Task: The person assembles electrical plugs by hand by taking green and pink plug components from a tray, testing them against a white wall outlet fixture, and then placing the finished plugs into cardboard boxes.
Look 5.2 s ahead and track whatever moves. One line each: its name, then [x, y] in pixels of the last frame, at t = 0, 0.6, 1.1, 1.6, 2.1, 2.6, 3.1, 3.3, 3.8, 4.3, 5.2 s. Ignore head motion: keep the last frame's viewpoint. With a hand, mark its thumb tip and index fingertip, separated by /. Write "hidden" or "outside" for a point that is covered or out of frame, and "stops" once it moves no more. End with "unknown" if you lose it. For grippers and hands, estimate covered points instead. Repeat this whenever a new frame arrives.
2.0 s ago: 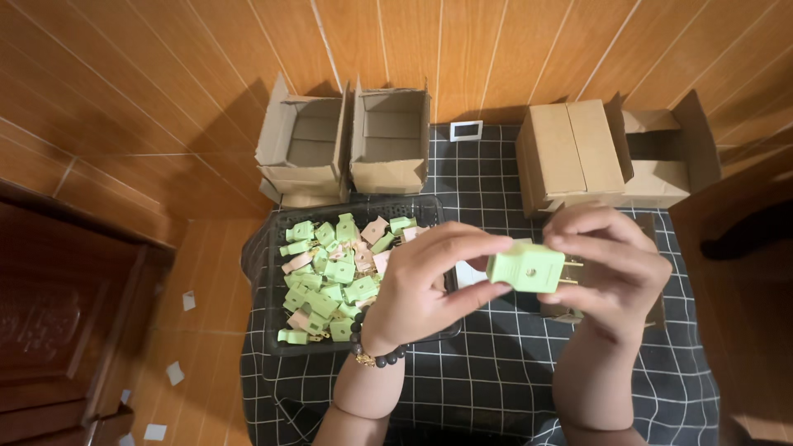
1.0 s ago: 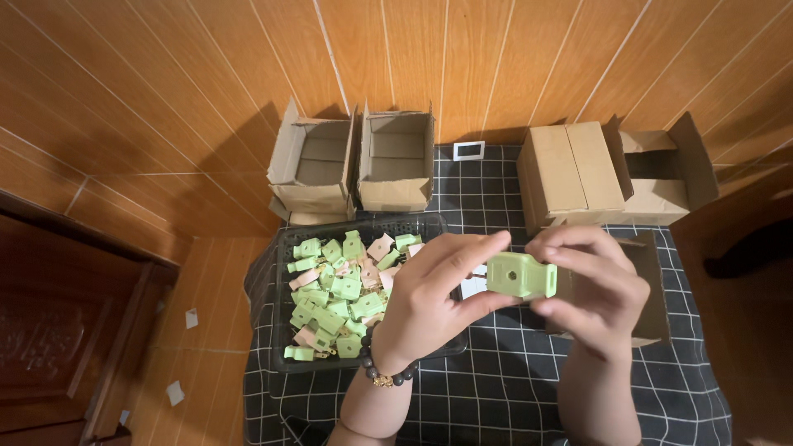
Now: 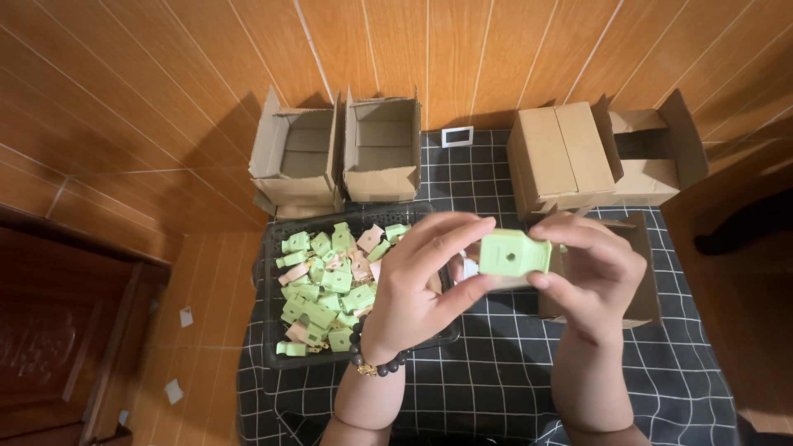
green two-pin plug: [513, 255] [514, 252] [509, 258] [522, 267] [528, 261] [520, 263] [509, 271] [518, 274] [514, 281] [510, 274] [522, 296]
left hand: [495, 279]/[487, 226] [502, 265]/[502, 214] [504, 259]/[505, 222] [511, 282]/[524, 236] [509, 289]/[499, 234] [488, 264]/[499, 263] [489, 267]/[487, 273] [497, 279]/[496, 269] [506, 291]/[499, 272] [494, 279]/[505, 268] [507, 313]/[507, 261]
right hand: [532, 276]/[538, 233] [516, 270]/[537, 235] [500, 287]/[517, 262] [505, 291]/[529, 258] [552, 276]/[553, 234] [536, 269]/[538, 251] [522, 301]/[529, 274] [542, 276]/[524, 248] [533, 270]/[497, 252] [516, 292]/[528, 285] [522, 316]/[556, 280]

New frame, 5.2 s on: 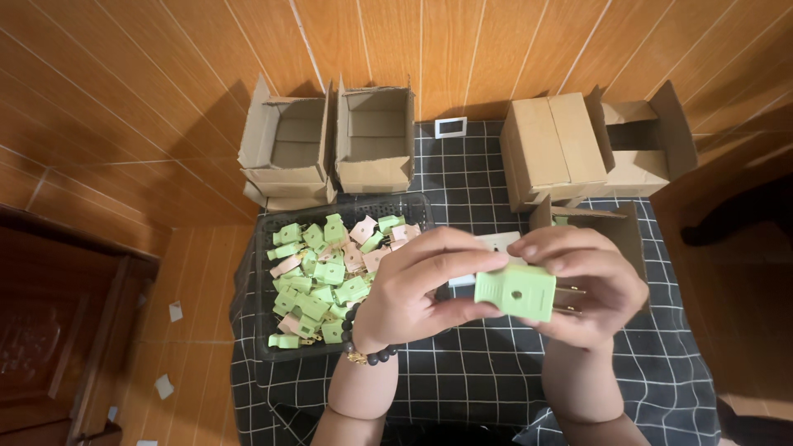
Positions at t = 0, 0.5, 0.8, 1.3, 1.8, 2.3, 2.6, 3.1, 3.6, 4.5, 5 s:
green two-pin plug: [517, 292] [457, 248] [489, 246] [505, 239] [519, 233] [512, 235] [509, 236] [505, 238] [494, 239] [473, 240] hidden
left hand: [502, 311]/[503, 257] [450, 268]/[435, 225] [486, 255]/[490, 236] [497, 243]/[491, 248] [500, 224]/[504, 232] [507, 239]/[496, 238] [506, 242]/[496, 238] [503, 245]/[498, 235] [499, 246]/[497, 237] [471, 245]/[473, 232] [477, 250]/[474, 239]
right hand: [516, 313]/[551, 276] [460, 320]/[466, 285] [457, 334]/[458, 298] [453, 333]/[457, 300] [457, 319]/[458, 288] [455, 327]/[462, 301] [457, 324]/[461, 298] [454, 324]/[459, 299] [463, 314]/[472, 291] [463, 313]/[465, 296] [460, 318]/[464, 297]

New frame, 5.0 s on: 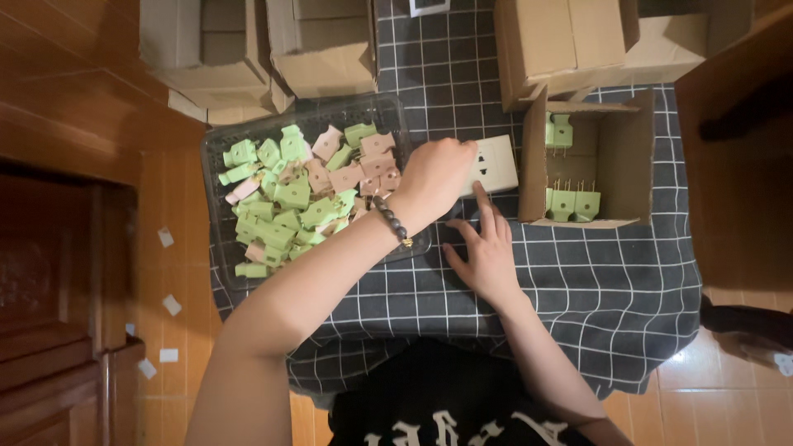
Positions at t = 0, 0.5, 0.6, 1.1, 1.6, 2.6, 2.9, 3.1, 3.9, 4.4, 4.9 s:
green two-pin plug: hidden hidden hidden [440, 252] [454, 275] [580, 142] [573, 139] [572, 128] [565, 131] stops
green two-pin plug: [318, 213] [318, 213] [318, 213] [318, 213] [318, 213] [318, 213] [318, 213] [318, 213] hidden hidden [505, 250]
left hand: [466, 174]/[462, 162] [461, 181]/[455, 153] [464, 181]/[458, 150] [447, 281]/[437, 245] [447, 299]/[444, 271] [462, 298]/[466, 287] [461, 299]/[467, 290] [461, 301]/[469, 291] [333, 222]/[331, 197] [336, 227]/[337, 192] [492, 290]/[521, 281]
right hand: [447, 249]/[451, 227] [446, 249]/[451, 223] [447, 248]/[452, 224] [461, 243]/[458, 225] [455, 294]/[459, 269] [587, 145]/[589, 155] [577, 153]/[580, 149] [584, 142]/[588, 135] [598, 232]/[601, 208] [574, 271]/[567, 262] [499, 304]/[519, 233]

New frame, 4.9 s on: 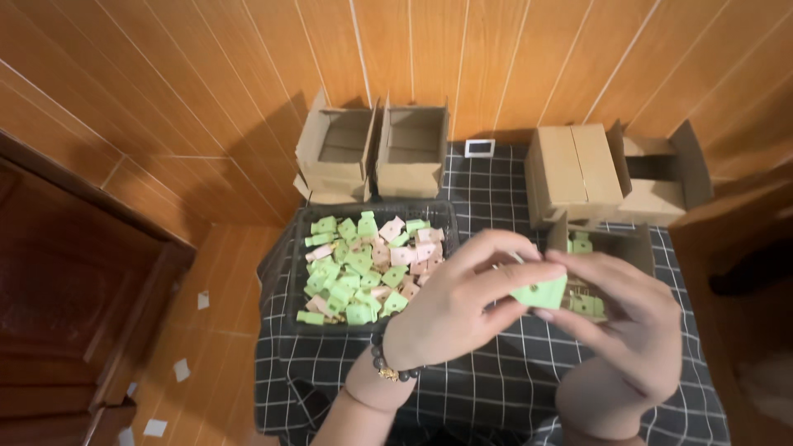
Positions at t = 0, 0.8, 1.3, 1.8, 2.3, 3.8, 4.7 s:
green two-pin plug: [540, 289] [549, 251] [547, 254] [547, 251] [548, 253] [568, 255] [539, 241]
left hand: [534, 299]/[557, 271] [535, 270]/[530, 224] [527, 251]/[529, 212] [527, 247]/[531, 213] [529, 273]/[525, 222] [541, 258]/[552, 230] [520, 237]/[518, 208]
right hand: [538, 315]/[554, 255] [563, 273]/[561, 225] [554, 276]/[573, 231] [552, 269]/[574, 235] [561, 279]/[571, 227] [530, 249]/[583, 234] [563, 265]/[585, 227]

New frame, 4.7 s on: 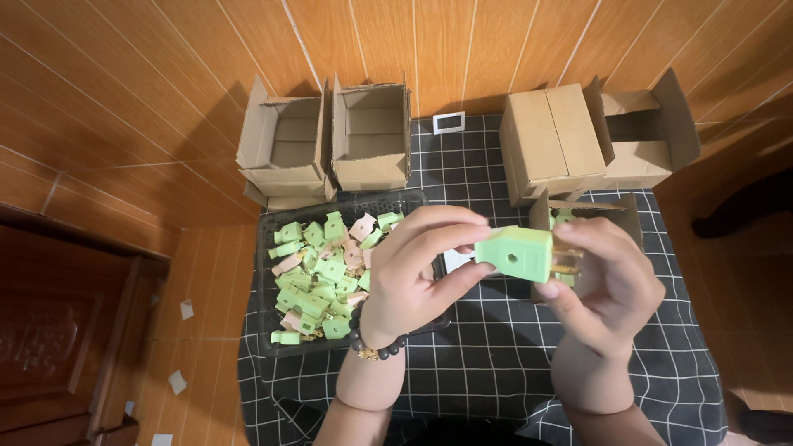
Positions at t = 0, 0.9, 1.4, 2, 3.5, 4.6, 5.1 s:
green two-pin plug: [515, 254] [517, 265] [526, 266] [518, 265] [509, 257] [461, 242] hidden
left hand: [491, 264]/[485, 232] [503, 252]/[508, 219] [502, 282]/[497, 242] [496, 251]/[510, 221] [524, 277]/[527, 262] [464, 258]/[463, 233] [477, 245]/[469, 237]
right hand: [544, 279]/[565, 233] [517, 297]/[536, 266] [536, 301]/[548, 242] [517, 288]/[535, 258] [507, 253]/[493, 218] [472, 299]/[473, 283] [462, 312]/[463, 292]

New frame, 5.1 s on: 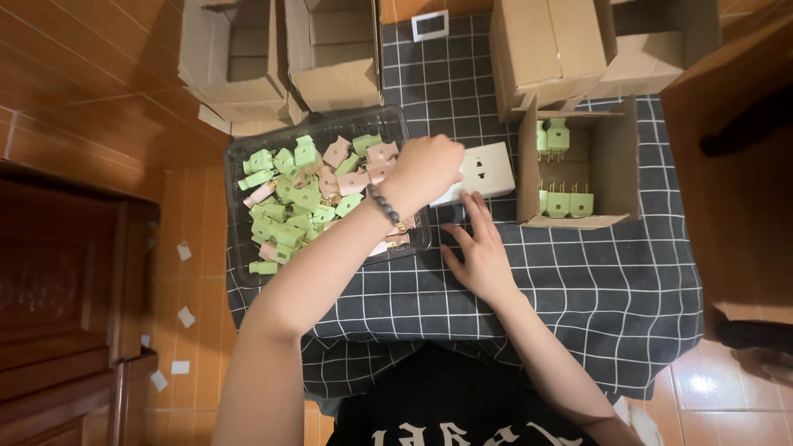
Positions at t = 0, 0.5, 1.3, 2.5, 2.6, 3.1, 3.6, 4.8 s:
green two-pin plug: hidden hidden [488, 168] hidden hidden hidden [469, 149] hidden
left hand: [459, 176]/[450, 168] [467, 186]/[456, 175] [476, 177]/[500, 169] [486, 160]/[491, 175] [482, 165]/[490, 174] [492, 186]/[484, 161] [478, 170]/[472, 146] [462, 174]/[453, 166]
right hand: [444, 247]/[444, 227] [444, 248]/[446, 225] [447, 258]/[450, 237] [448, 254]/[455, 233] [448, 250]/[454, 228] [454, 249]/[462, 225] [453, 251]/[462, 226] [446, 258]/[451, 227]

